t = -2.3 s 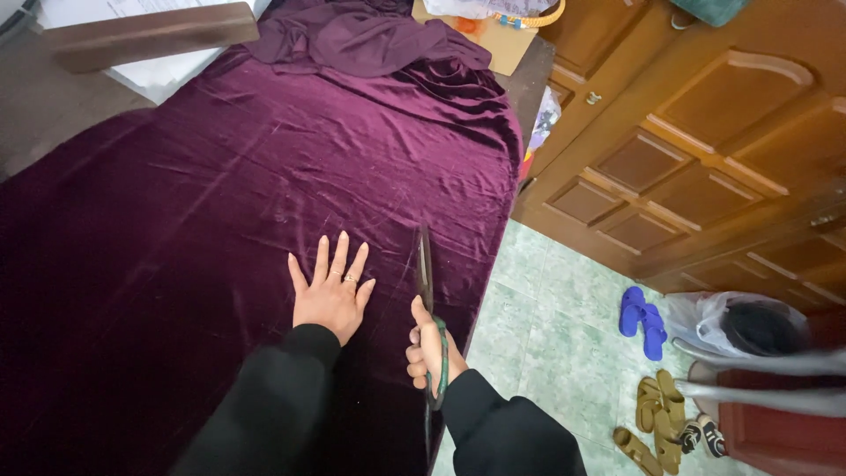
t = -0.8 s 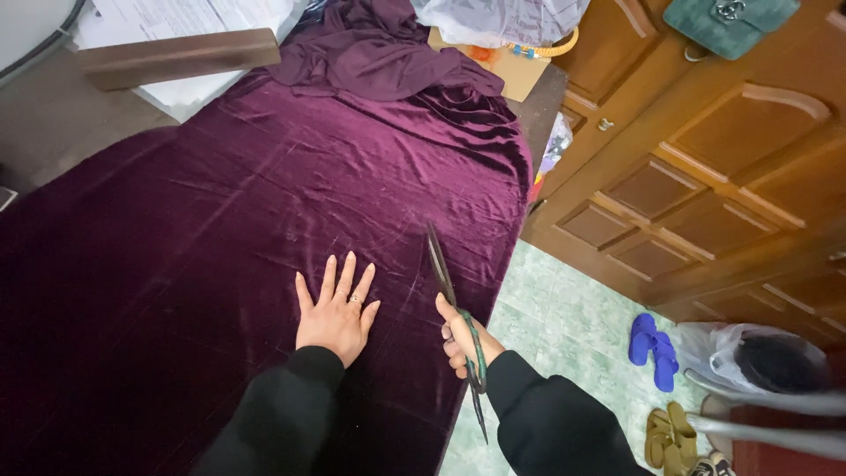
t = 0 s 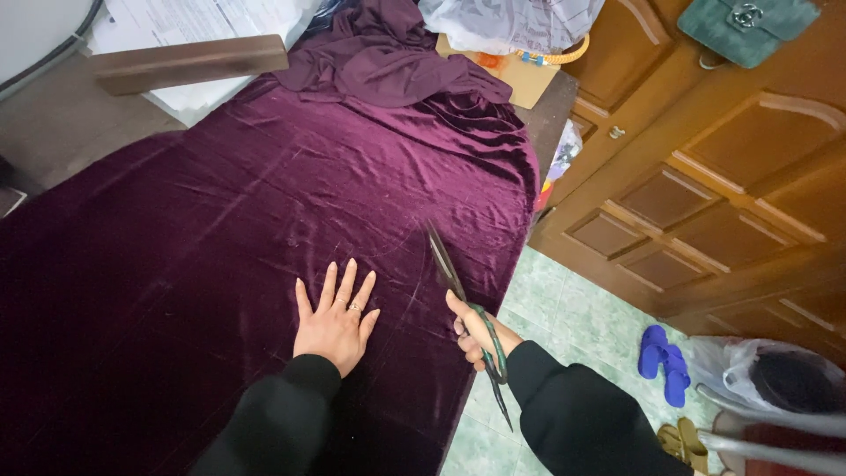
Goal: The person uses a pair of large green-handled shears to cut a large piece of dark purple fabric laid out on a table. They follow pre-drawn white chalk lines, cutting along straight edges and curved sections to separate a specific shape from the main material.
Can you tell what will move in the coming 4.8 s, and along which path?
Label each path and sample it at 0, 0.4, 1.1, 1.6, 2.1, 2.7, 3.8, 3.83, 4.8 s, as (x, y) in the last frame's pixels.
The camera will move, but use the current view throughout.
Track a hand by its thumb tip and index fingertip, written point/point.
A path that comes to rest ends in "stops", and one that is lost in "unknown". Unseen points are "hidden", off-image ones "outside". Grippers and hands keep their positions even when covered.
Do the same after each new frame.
large green-handled shears: (465, 307) (468, 303) (473, 288) (476, 284) (475, 284) (509, 294) (517, 246) (516, 246) (510, 260)
dark purple velvet fabric: (271, 262) (271, 262) (271, 262) (271, 262) (271, 262) (271, 262) (271, 262) (271, 262) (187, 443)
left hand: (375, 311)/(372, 275) (377, 310)/(373, 274) (377, 308)/(375, 272) (378, 308)/(374, 273) (376, 311)/(372, 275) (376, 311)/(372, 274) outside outside outside
right hand: (446, 293)/(457, 329) (447, 290)/(465, 324) (453, 277)/(470, 311) (455, 275)/(475, 308) (455, 277)/(478, 307) (492, 290)/(507, 318) (515, 277)/(516, 275) (515, 274)/(516, 272) (506, 285)/(509, 282)

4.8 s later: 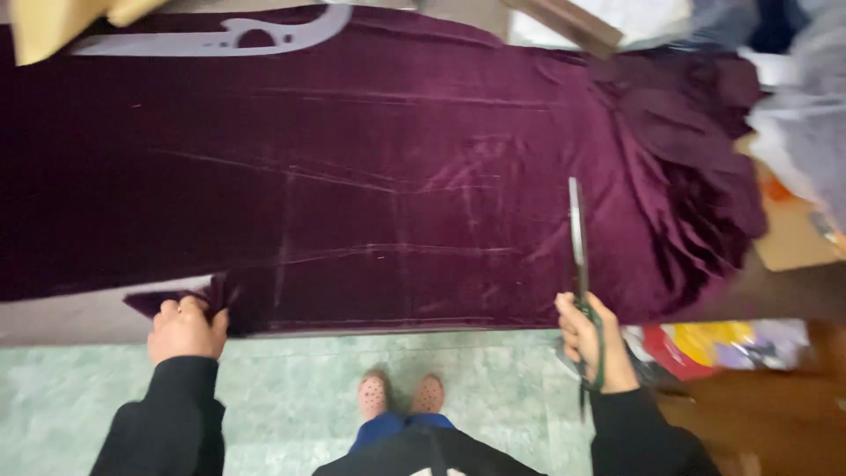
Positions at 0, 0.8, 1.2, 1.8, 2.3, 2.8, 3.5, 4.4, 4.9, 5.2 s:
large green-handled shears: (582, 288) (694, 223) (759, 181) (736, 172) (702, 203) (656, 255) (625, 297) (621, 275) (661, 248) (662, 221)
dark purple velvet fabric: (330, 178) (440, 155) (454, 164) (444, 173) (441, 180) (456, 172) (453, 180) stops
left hand: (233, 315)/(201, 308) (676, 263)/(662, 247) (549, 269)/(521, 263) (635, 243)/(625, 245) (696, 242)/(668, 229) (545, 246)/(545, 242) (534, 250)/(548, 233) (533, 251)/(547, 232) (537, 256)/(549, 230) (555, 251)/(556, 228)
right hand: (558, 298)/(563, 302) (664, 273)/(672, 243) (734, 216)/(743, 200) (713, 189)/(724, 182) (702, 220)/(716, 215) (656, 268)/(672, 272) (627, 297)/(628, 324) (614, 270)/(625, 300) (661, 248)/(675, 275) (665, 222)/(685, 242)

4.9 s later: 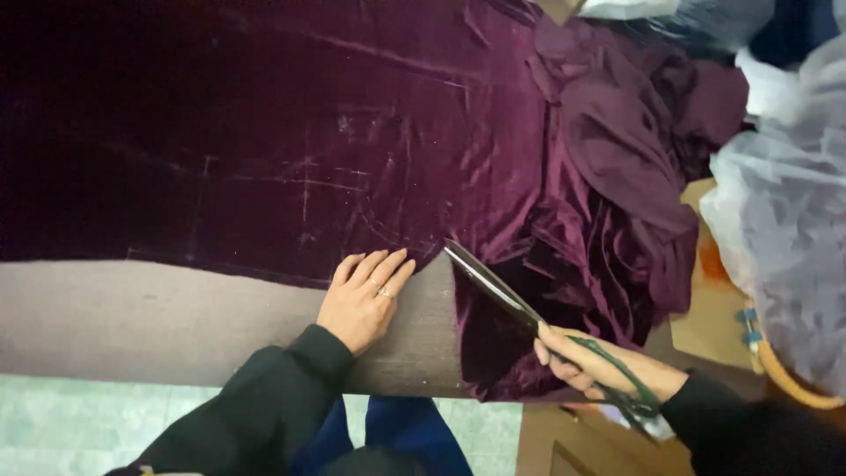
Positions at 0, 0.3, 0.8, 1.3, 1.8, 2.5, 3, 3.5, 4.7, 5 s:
large green-handled shears: (539, 325) (559, 281) (551, 258) (555, 260) (555, 256) (553, 255) (552, 259) (546, 261) (530, 263) (527, 266)
dark purple velvet fabric: (324, 152) (332, 148) (345, 170) (342, 171) (347, 175) (350, 178) (348, 171) (340, 167) (330, 167) (328, 168)
left hand: (394, 292)/(414, 263) (416, 292)/(423, 262) stops
right hand: (538, 327)/(545, 366) (559, 286)/(578, 314) (548, 265)/(577, 280) (556, 266)/(574, 285) (557, 264)/(582, 285) (550, 259)/(579, 274) (548, 267)/(585, 276) (542, 276)/(571, 281) (517, 268)/(553, 281) (520, 275)/(553, 288)

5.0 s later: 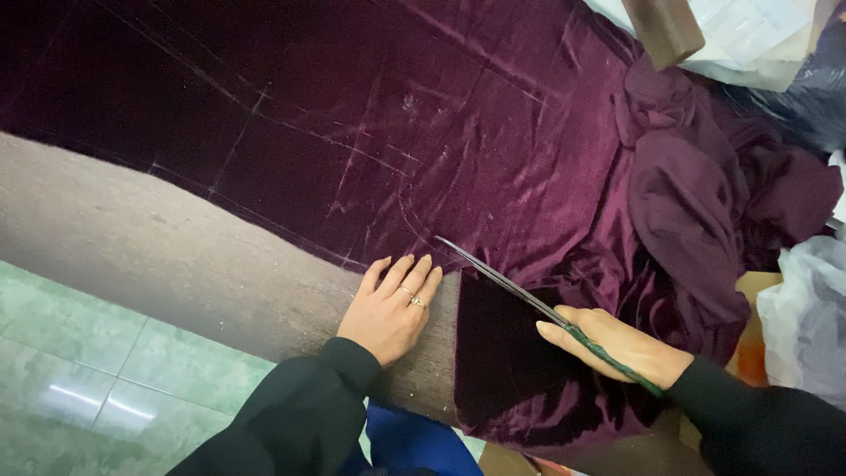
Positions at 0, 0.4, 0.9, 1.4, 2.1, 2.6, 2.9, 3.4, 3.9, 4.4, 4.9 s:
large green-handled shears: (547, 312) (541, 319) (528, 320) (527, 323) (508, 321) (510, 327) (500, 326) (479, 326) (475, 328) (469, 332) (449, 329)
dark purple velvet fabric: (370, 145) (365, 146) (367, 137) (365, 131) (364, 124) (373, 120) (371, 106) (365, 101) (373, 98) (382, 96) (379, 86)
left hand: (425, 301)/(439, 272) (429, 307)/(439, 273) (427, 304)/(439, 269) (380, 285)/(398, 251) (364, 279)/(382, 249) (366, 271)/(388, 245) (361, 273)/(385, 243) (360, 261)/(379, 228) (384, 201)/(407, 143) (381, 210)/(407, 147) (380, 207)/(407, 139)
right hand: (538, 320)/(569, 345) (533, 337)/(561, 349) (516, 334)/(547, 348) (516, 339)/(546, 353) (495, 336)/(527, 354) (497, 331)/(522, 363) (490, 344)/(516, 363) (467, 339)/(493, 363) (461, 332)/(486, 372) (455, 336)/(474, 378) (430, 333)/(454, 370)

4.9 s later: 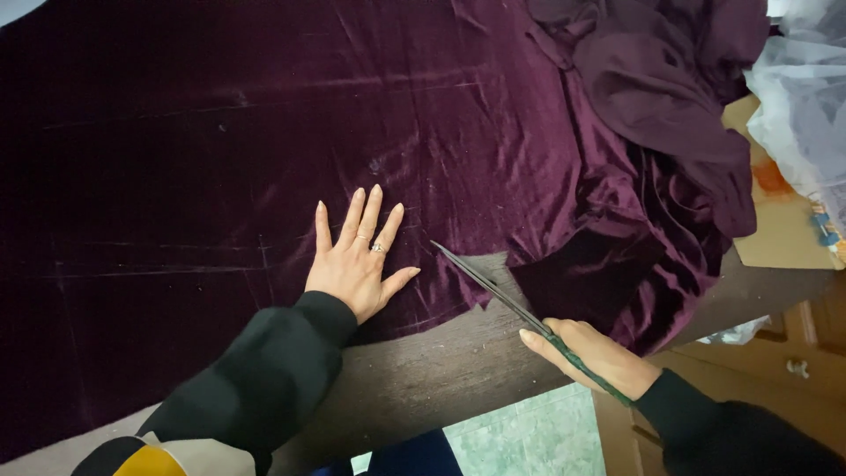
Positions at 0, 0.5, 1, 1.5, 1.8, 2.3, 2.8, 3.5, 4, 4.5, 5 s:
large green-handled shears: (533, 321) (520, 330) (502, 334) (489, 337) (485, 339) (470, 324) (466, 327) (462, 321) (564, 326) (599, 245) (585, 231)
dark purple velvet fabric: (350, 178) (343, 173) (335, 169) (329, 162) (324, 156) (322, 158) (323, 158) (326, 158) (332, 167) (350, 181) (355, 210)
left hand: (418, 270)/(401, 204) (415, 270)/(397, 205) (415, 268)/(397, 202) (413, 268)/(395, 203) (413, 268)/(395, 201) (413, 267)/(394, 201) (413, 267)/(395, 201) (414, 268)/(394, 201) (415, 267)/(398, 203) (466, 307)/(444, 289) (472, 282)/(449, 293)
right hand: (521, 335)/(559, 350) (509, 343)/(539, 363) (488, 344)/(517, 367) (472, 345)/(501, 371) (470, 348)/(499, 371) (451, 332)/(482, 363) (445, 331)/(479, 365) (437, 321)/(472, 357) (546, 351)/(567, 369) (603, 272)/(622, 272) (597, 250)/(621, 243)

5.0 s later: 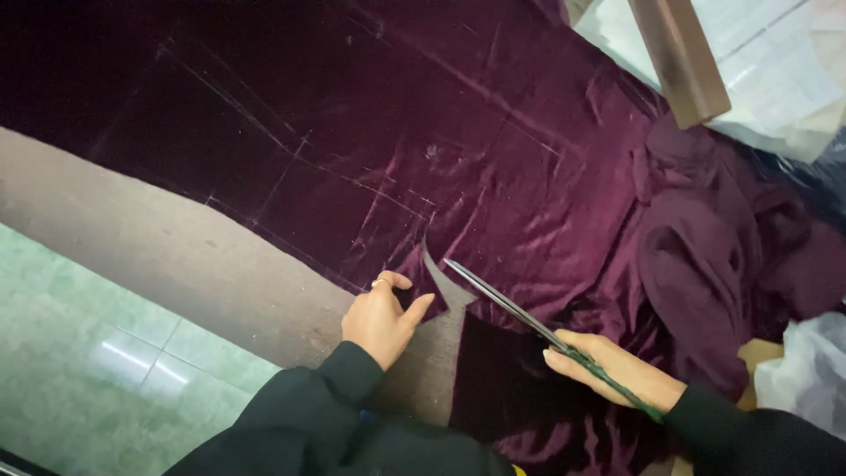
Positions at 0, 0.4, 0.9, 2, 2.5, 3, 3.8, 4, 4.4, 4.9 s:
large green-handled shears: (549, 336) (549, 315) (532, 297) (529, 261) (534, 259) (526, 253) (522, 248) (523, 251) (509, 243) (496, 237)
dark purple velvet fabric: (390, 172) (387, 159) (383, 165) (379, 157) (383, 159) (381, 157) (378, 159) (375, 157) stops
left hand: (428, 297)/(406, 292) (435, 285)/(429, 294) (440, 284)/(432, 296) (409, 268)/(412, 240) (406, 253)/(411, 227) stops
right hand: (545, 358)/(569, 369) (556, 324)/(551, 354) (539, 288)/(537, 330) (536, 265)/(528, 297) (536, 268)/(537, 294) (524, 268)/(540, 287) (519, 263)/(541, 275) (517, 265)/(547, 278) (504, 257)/(522, 270) (490, 252)/(522, 260)

